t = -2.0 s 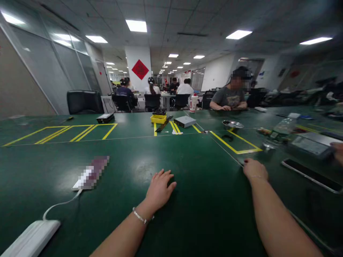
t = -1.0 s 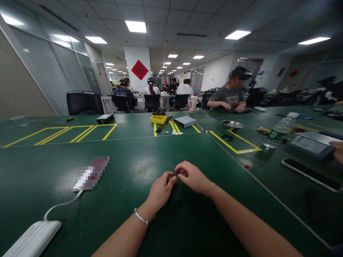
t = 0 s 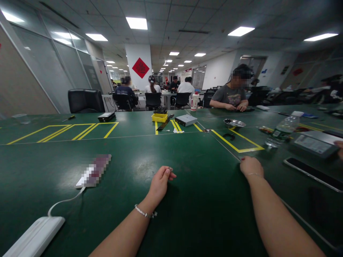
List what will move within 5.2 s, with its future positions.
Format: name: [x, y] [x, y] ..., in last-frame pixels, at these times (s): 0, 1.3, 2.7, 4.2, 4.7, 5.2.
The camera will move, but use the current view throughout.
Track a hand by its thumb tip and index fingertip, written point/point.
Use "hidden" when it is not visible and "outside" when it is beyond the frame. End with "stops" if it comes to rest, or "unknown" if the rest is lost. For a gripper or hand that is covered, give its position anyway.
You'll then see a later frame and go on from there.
left hand: [170, 170]/[173, 172] [173, 175]/[171, 173] [174, 177]/[172, 173] [171, 175]/[171, 173] [172, 173]/[171, 174] [170, 172]/[169, 174]
right hand: [240, 161]/[238, 161] [178, 173]/[178, 167] [178, 167]/[178, 169] [176, 171]/[175, 168] [174, 170]/[171, 168] [173, 172]/[169, 171]

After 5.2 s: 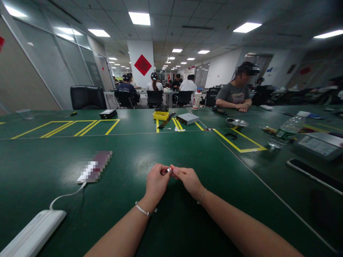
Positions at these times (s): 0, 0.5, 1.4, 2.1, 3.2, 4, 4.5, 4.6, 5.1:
small silver metal piece: [169, 169] hidden hidden [250, 165] hidden hidden hidden hidden hidden
small red-orange plastic piece: [172, 170] [172, 169] hidden [247, 162] [247, 162] [247, 162] hidden hidden hidden
left hand: [170, 171]/[169, 172] [172, 173]/[171, 170] [170, 175]/[171, 170] [169, 177]/[172, 166] [171, 180]/[173, 170] [176, 180]/[173, 169] [171, 173]/[172, 170] [170, 171]/[172, 169] [169, 170]/[172, 173]

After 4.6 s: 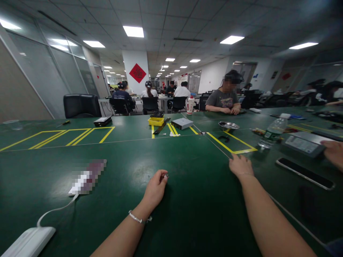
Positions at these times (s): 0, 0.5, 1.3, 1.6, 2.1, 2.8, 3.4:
left hand: [166, 177]/[167, 174] [165, 175]/[168, 179] [167, 177]/[170, 179] [167, 176]/[169, 182] [167, 178]/[169, 176] stops
right hand: [229, 158]/[230, 154] [230, 162]/[227, 161] [176, 171]/[177, 173] [175, 175]/[174, 173] [175, 170]/[174, 172] [175, 176]/[174, 172] [172, 175]/[171, 171]

